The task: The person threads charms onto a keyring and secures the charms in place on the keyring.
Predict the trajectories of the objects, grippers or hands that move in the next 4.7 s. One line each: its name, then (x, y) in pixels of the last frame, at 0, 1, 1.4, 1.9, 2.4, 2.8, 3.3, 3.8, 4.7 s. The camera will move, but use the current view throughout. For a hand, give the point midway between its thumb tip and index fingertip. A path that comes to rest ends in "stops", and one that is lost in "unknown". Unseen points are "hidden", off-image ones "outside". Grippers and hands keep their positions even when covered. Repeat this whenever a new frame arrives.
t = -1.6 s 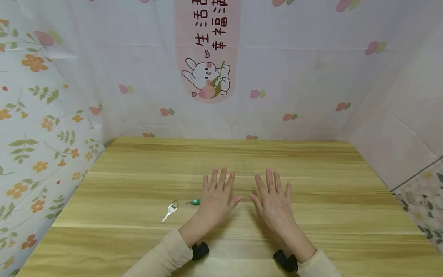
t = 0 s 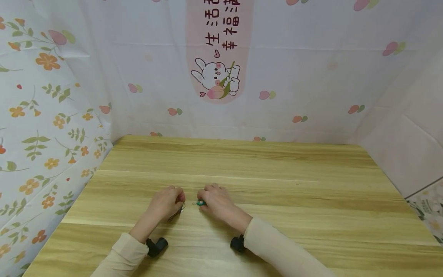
silver key on a keyring: (181, 209) (192, 208) (207, 201) (215, 202) (218, 204) (218, 204) stops
small green bottle charm: (201, 203) (207, 204) (217, 196) (224, 196) (227, 197) (228, 198) stops
left hand: (184, 205) (192, 203) (205, 202) (214, 203) (217, 205) stops
right hand: (202, 207) (203, 208) (211, 199) (218, 198) (221, 198) (223, 199) stops

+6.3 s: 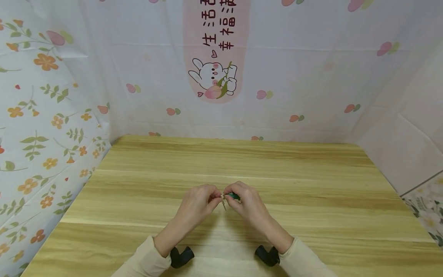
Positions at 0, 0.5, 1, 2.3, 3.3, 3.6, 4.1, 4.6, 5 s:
silver key on a keyring: (224, 202) (224, 202) (228, 203) (226, 204) (229, 201) (229, 197) (230, 199) (230, 195) (232, 199)

